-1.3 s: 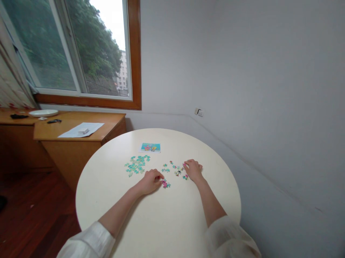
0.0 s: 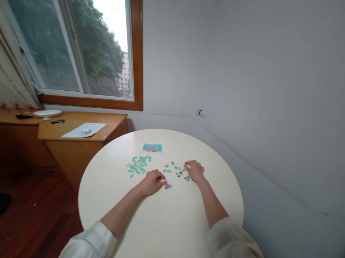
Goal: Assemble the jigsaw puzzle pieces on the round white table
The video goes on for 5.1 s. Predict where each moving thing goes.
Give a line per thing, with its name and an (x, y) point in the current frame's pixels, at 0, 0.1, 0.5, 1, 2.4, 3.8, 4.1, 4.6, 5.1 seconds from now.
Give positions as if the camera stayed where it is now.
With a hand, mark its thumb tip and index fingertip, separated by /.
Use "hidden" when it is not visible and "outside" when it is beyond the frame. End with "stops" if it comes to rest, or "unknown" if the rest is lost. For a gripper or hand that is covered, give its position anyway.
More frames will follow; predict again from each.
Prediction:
pink jigsaw piece: (186, 166) (186, 166) (186, 166) (186, 166) (187, 167) (163, 177) (164, 179) (164, 182) (164, 184)
right hand: (186, 166)/(185, 165) (186, 166)/(185, 165) (186, 166)/(186, 166) (186, 166)/(187, 166) (186, 166)/(187, 166) (163, 178)/(164, 176) (164, 175)/(166, 176) (166, 177)/(166, 177) (168, 184)/(168, 182)

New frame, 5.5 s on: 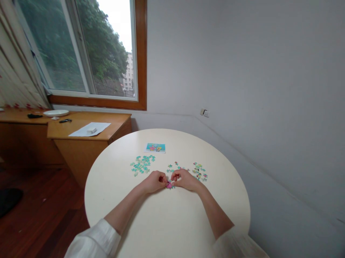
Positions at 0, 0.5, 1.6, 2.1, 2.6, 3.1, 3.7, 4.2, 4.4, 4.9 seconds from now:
left hand: (165, 184)/(165, 186) (166, 184)/(165, 186) (169, 185)/(166, 187) (168, 185)/(166, 187) (168, 185)/(166, 187) (164, 177)/(164, 179) (164, 172)/(161, 175) stops
right hand: (171, 185)/(172, 182) (172, 185)/(171, 182) (172, 185)/(171, 182) (171, 185)/(171, 182) (171, 185)/(172, 184) (181, 165)/(181, 167) (190, 165)/(191, 167) (195, 178)/(192, 175) (194, 179)/(192, 176) (192, 178)/(191, 176)

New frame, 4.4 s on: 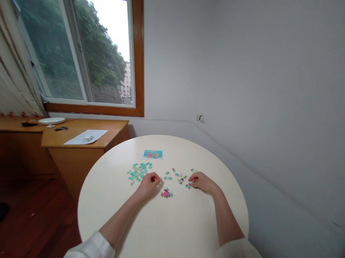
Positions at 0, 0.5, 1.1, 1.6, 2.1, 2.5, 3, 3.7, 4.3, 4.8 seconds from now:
teal and pink jigsaw piece: (190, 183) (191, 182) (184, 179) (171, 180) (166, 184) (166, 184) (166, 183) (165, 182) stops
left hand: (161, 179)/(158, 183) (160, 180)/(158, 183) (161, 180)/(158, 183) (161, 181)/(163, 183) (163, 184)/(165, 185) (164, 185)/(165, 184) (165, 184)/(164, 184) (167, 187)/(166, 182) (167, 185)/(166, 180) (165, 184)/(165, 181)
right hand: (192, 186)/(189, 182) (189, 184)/(189, 183) (182, 180)/(184, 180) (171, 181)/(171, 178) (166, 186)/(166, 181) (166, 185)/(166, 180) (166, 184)/(166, 181) (166, 183)/(167, 183) (166, 183)/(166, 181) (166, 183)/(165, 180)

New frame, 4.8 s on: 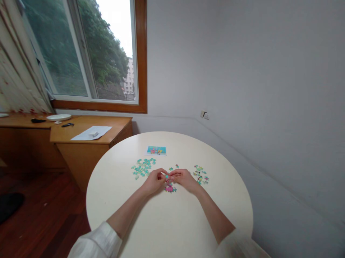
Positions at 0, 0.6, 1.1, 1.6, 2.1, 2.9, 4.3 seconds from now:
teal and pink jigsaw piece: (167, 177) (167, 180) (167, 182) (167, 183) stops
left hand: (169, 180)/(169, 177) (167, 181)/(168, 181) (168, 182)/(168, 183) stops
right hand: (170, 178)/(169, 176) (171, 182)/(169, 178) (171, 188)/(169, 182) stops

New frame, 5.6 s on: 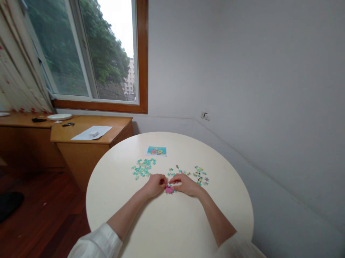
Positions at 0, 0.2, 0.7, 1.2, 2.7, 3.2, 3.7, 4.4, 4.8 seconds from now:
left hand: (164, 185)/(166, 187) (164, 185)/(167, 186) (164, 182)/(167, 184) (164, 183)/(167, 184) (160, 179)/(166, 180) stops
right hand: (172, 189)/(169, 185) (171, 188)/(169, 185) (171, 187)/(169, 185) (172, 186)/(170, 184) (191, 169)/(186, 168) (197, 168)/(191, 167) (202, 171)/(197, 170) (204, 171)/(200, 169) (197, 168)/(196, 166)

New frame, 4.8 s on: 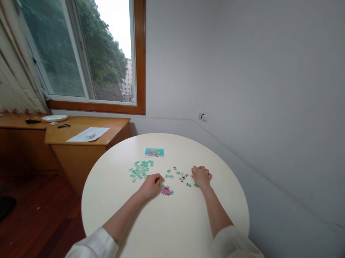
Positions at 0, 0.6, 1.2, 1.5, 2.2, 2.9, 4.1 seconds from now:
teal patterned jigsaw piece: (194, 169) (194, 171) (185, 169) (167, 177) (165, 182) stops
right hand: (194, 169)/(193, 167) (193, 170)/(194, 168) (184, 169)/(183, 167) (168, 177)/(167, 176) (165, 182)/(164, 181) stops

